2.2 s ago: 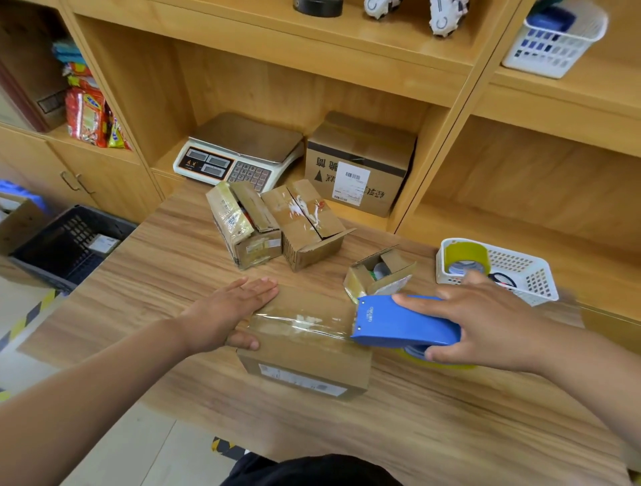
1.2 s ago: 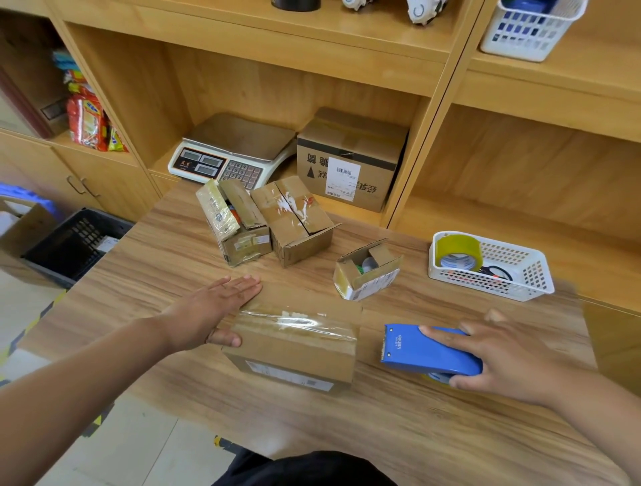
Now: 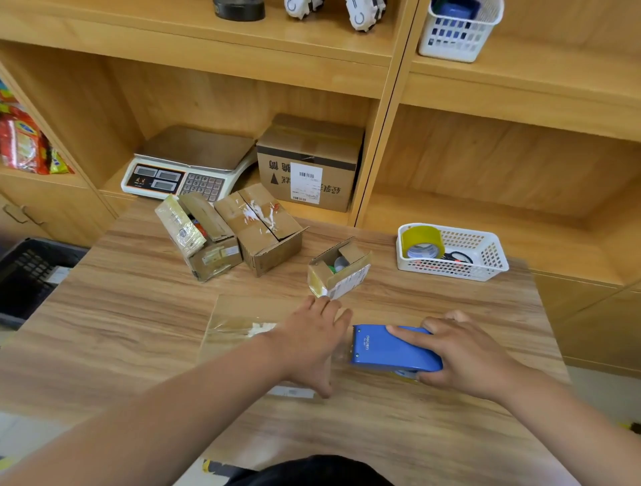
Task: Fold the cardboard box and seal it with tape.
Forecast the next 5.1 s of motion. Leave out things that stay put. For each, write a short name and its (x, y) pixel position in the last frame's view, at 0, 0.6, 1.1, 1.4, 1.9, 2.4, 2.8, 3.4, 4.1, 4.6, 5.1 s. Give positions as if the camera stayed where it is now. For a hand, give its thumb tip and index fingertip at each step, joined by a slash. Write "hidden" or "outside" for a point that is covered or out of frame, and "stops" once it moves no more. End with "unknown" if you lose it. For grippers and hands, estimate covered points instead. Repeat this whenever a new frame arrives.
taped cardboard box with red print and white label: (258, 343) (281, 340) (239, 341) (239, 339) (250, 331) (260, 333) stops
blue tape dispenser: (397, 350) (347, 312) (259, 301) (255, 297) (351, 304) (411, 323) (413, 335) (414, 338) (384, 334) (391, 333) (401, 334)
left hand: (335, 385)/(352, 300) (277, 354)/(290, 255) (225, 355)/(226, 259) (226, 351)/(221, 262) (227, 346)/(230, 268) (230, 343)/(236, 270) (230, 341)/(238, 268) (353, 307)/(346, 312) (351, 305)/(344, 308) (350, 307)/(345, 311) (345, 299)/(349, 310)
right hand: (410, 374)/(384, 326) (357, 335)/(339, 280) (257, 309)/(235, 256) (258, 311)/(231, 257) (360, 324)/(329, 278) (427, 350)/(397, 287) (421, 362)/(398, 309) (417, 368)/(396, 311) (379, 345)/(365, 299) (385, 340)/(374, 302) (411, 386)/(409, 339)

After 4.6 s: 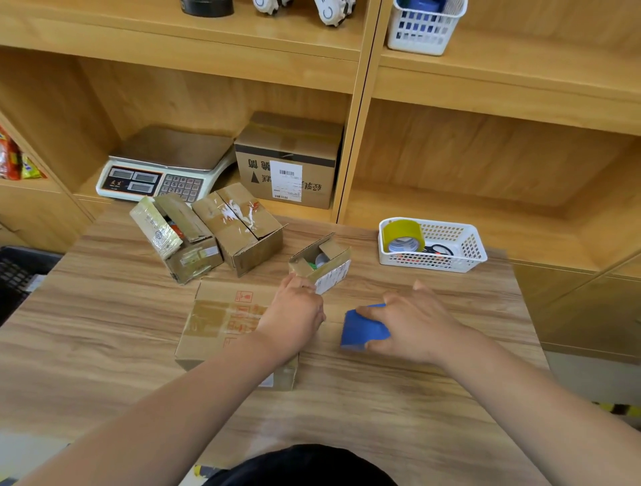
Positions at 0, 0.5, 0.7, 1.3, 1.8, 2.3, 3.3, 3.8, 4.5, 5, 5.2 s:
taped cardboard box with red print and white label: (234, 331) (233, 331) (233, 332) (234, 332) (235, 334) (238, 332) (239, 332) (240, 319) (251, 315) (255, 315) (257, 317)
blue tape dispenser: (367, 327) (381, 328) (380, 331) (359, 341) stops
left hand: (326, 302)/(322, 307) (320, 295)/(325, 306) (313, 299)/(322, 307) (318, 301)/(324, 306) (299, 299)/(304, 262) (293, 298)/(296, 262) (267, 311)/(242, 274) (259, 331)/(252, 262) (258, 337)/(236, 249) (257, 289)/(244, 248) (258, 277)/(250, 253)
right hand: (359, 333)/(349, 297) (392, 379)/(390, 332) (377, 369)/(384, 329) (327, 314)/(330, 329) (323, 317)/(326, 332) (302, 323)/(303, 336) (277, 314)/(294, 270) (250, 336)/(291, 302) (245, 334)/(256, 243) (247, 314)/(250, 246) (244, 298)/(253, 256)

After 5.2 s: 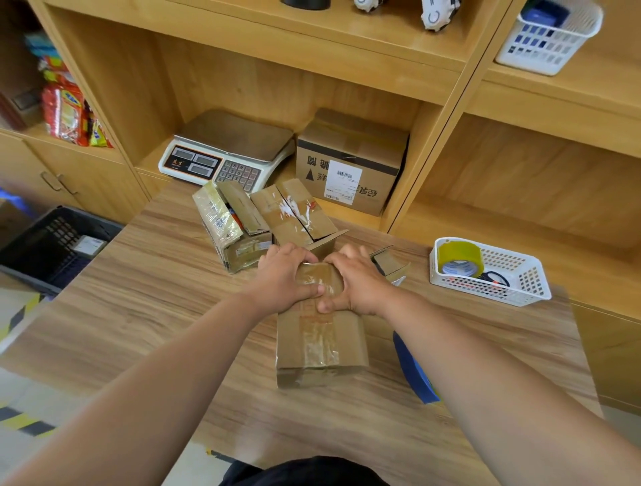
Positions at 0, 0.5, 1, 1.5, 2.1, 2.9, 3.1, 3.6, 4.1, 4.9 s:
taped cardboard box with red print and white label: (319, 327) (317, 328) (318, 331) (318, 331) (318, 333) (317, 332) (314, 330) (298, 348) (293, 340) (298, 342)
left hand: (325, 287)/(318, 260) (308, 259)/(322, 261) (323, 266)/(325, 269) (315, 263)/(325, 272) (322, 273)/(325, 266) (309, 390)/(293, 327) (305, 360)/(290, 321) (287, 283)/(274, 314) (301, 294)/(279, 301) (297, 283)/(286, 293)
right hand: (311, 306)/(320, 263) (309, 303)/(323, 271) (322, 261)/(341, 278) (321, 269)/(334, 279) (316, 305)/(330, 264) (325, 386)/(351, 312) (326, 361)/(350, 299) (329, 282)/(334, 282) (338, 283)/(342, 303) (303, 300)/(331, 292)

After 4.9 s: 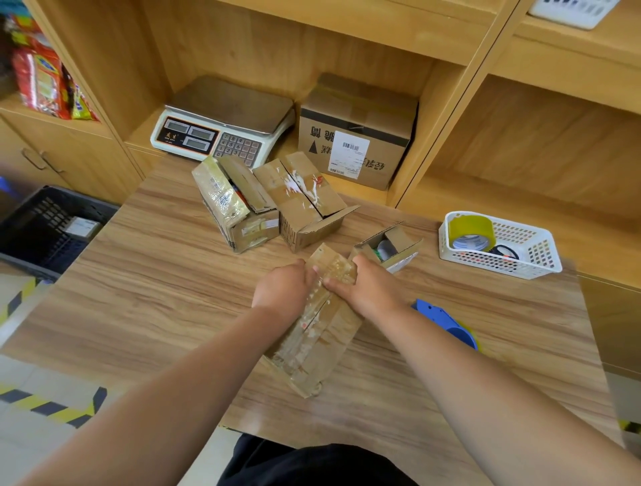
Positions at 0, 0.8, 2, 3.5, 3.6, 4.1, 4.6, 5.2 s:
taped cardboard box with red print and white label: (316, 323) (319, 309) (303, 296) (303, 342) stops
left hand: (312, 263)/(300, 273) (342, 275)/(319, 249) (291, 282)/(254, 286) (301, 326)/(272, 259) (299, 317)/(273, 261) (285, 284)/(272, 274) (274, 273)/(272, 277) (268, 268)/(268, 279)
right hand: (320, 280)/(347, 271) (358, 257)/(367, 278) (300, 280)/(360, 242) (292, 354)/(296, 252) (293, 353)/(290, 254) (285, 299)/(283, 262) (280, 284)/(279, 267) (275, 270)/(290, 273)

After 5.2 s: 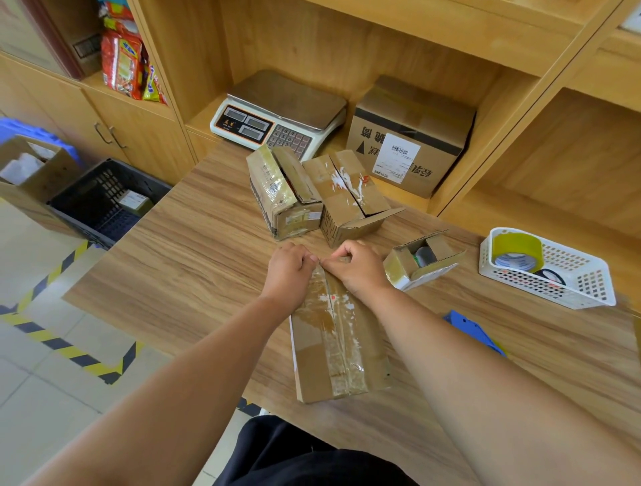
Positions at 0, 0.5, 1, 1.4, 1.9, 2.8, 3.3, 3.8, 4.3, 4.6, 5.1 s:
taped cardboard box with red print and white label: (337, 333) (337, 331) (337, 330) (334, 329) (351, 302) (349, 309) (350, 312) (347, 318) (346, 317) (348, 313) (346, 311)
left hand: (312, 256)/(311, 267) (327, 273)/(320, 266) (316, 270)/(314, 256) (312, 261)/(287, 258) (347, 237)/(326, 232) (337, 307)/(338, 256) (349, 336)/(334, 260) (351, 327)/(378, 243) (374, 274)/(385, 253) (357, 243)/(364, 235) (354, 243)/(363, 238)
right hand: (319, 259)/(332, 263) (341, 311)/(335, 253) (336, 261)/(336, 260) (347, 253)/(350, 272) (382, 249)/(393, 238) (351, 303)/(401, 243) (360, 283)/(380, 260) (371, 273)/(383, 255) (380, 290)/(392, 256) (359, 336)/(345, 301) (356, 315)/(345, 288)

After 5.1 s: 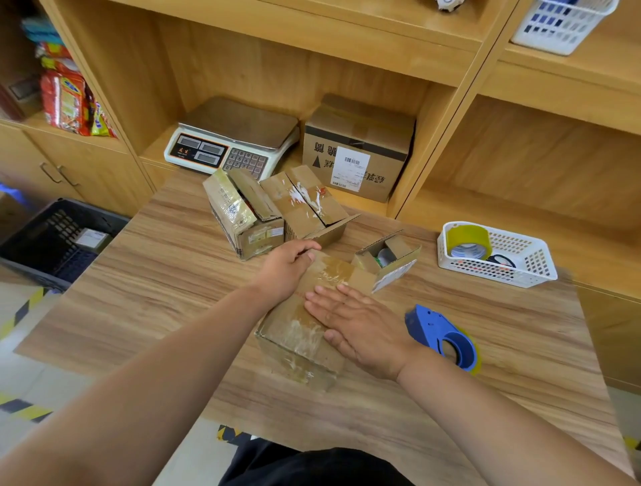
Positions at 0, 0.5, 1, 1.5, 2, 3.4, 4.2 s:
taped cardboard box with red print and white label: (311, 319) (314, 319) (319, 290) (320, 285) (322, 285) (263, 276) (287, 283)
left hand: (312, 252)/(320, 247) (311, 252)/(318, 244) (335, 312)/(323, 257) (323, 311)/(312, 278) (329, 306)/(297, 251) (216, 305)/(204, 269) (269, 317)/(273, 272)
right hand: (318, 320)/(307, 297) (337, 289)/(335, 252) (337, 298)/(364, 264) (326, 303)/(342, 277) (324, 308)/(350, 284) (275, 304)/(296, 283) (273, 309)/(292, 275)

